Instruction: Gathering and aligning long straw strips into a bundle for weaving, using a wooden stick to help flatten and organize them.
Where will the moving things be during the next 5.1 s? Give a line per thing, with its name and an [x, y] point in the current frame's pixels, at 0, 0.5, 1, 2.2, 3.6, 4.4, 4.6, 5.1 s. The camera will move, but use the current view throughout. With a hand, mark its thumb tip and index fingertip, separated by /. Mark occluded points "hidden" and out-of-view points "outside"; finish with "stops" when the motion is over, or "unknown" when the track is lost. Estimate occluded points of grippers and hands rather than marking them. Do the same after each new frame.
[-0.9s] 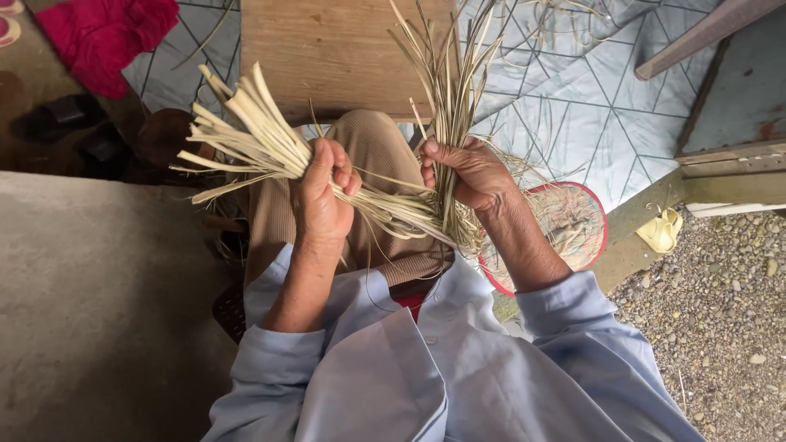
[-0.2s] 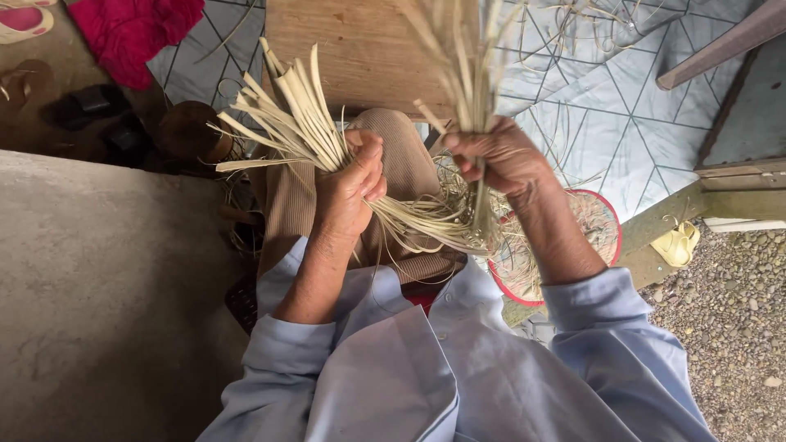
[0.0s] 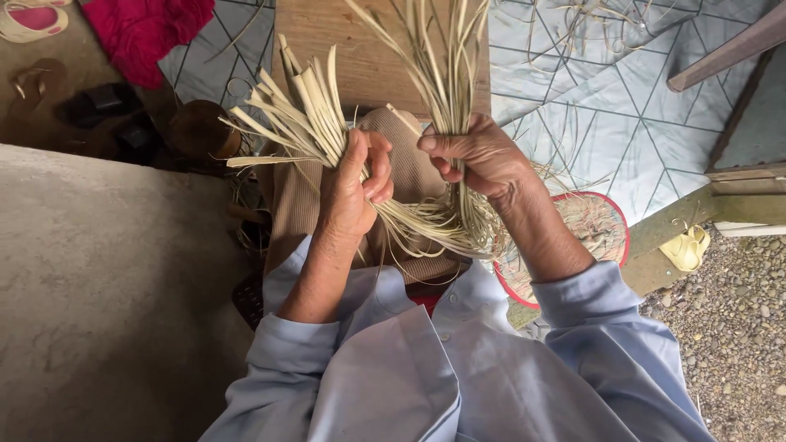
loose bundle of long straw strips: [452, 125] [427, 133] [456, 126] [477, 164] [449, 172] [474, 151] [480, 144] [463, 164]
left hand: [357, 132]/[387, 143] [374, 136]/[383, 140] [353, 135]/[370, 153] [347, 133]/[372, 138] [374, 134]/[377, 141] [342, 126]/[373, 138] [343, 129]/[371, 147] [379, 135]/[379, 126]
right hand: [419, 143]/[425, 138] [397, 154]/[399, 149] [444, 125]/[420, 155] [457, 174]/[456, 189] [428, 197]/[440, 200] [445, 159]/[463, 170] [452, 150]/[451, 158] [434, 177]/[434, 179]

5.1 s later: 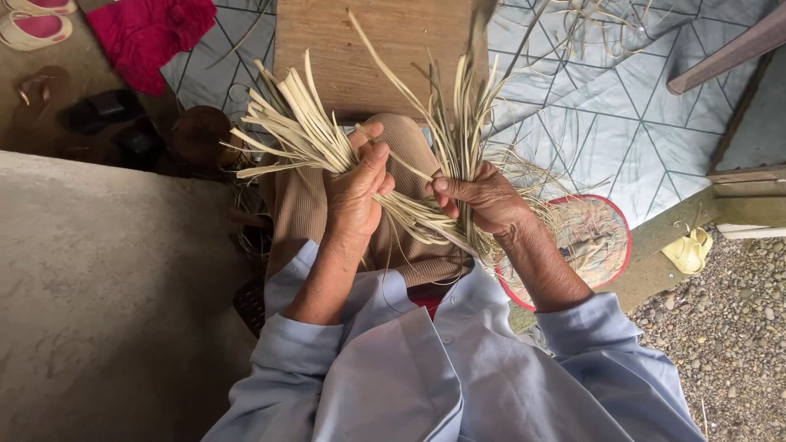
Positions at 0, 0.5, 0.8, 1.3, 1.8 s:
left hand: [380, 141]/[380, 132] [343, 135]/[366, 157] [376, 145]/[378, 149] [395, 149]/[390, 149] [351, 134]/[366, 164]
right hand: [434, 183]/[435, 185] [444, 163]/[431, 173] [435, 178]/[435, 180] [417, 185]/[422, 186] [427, 166]/[422, 171]

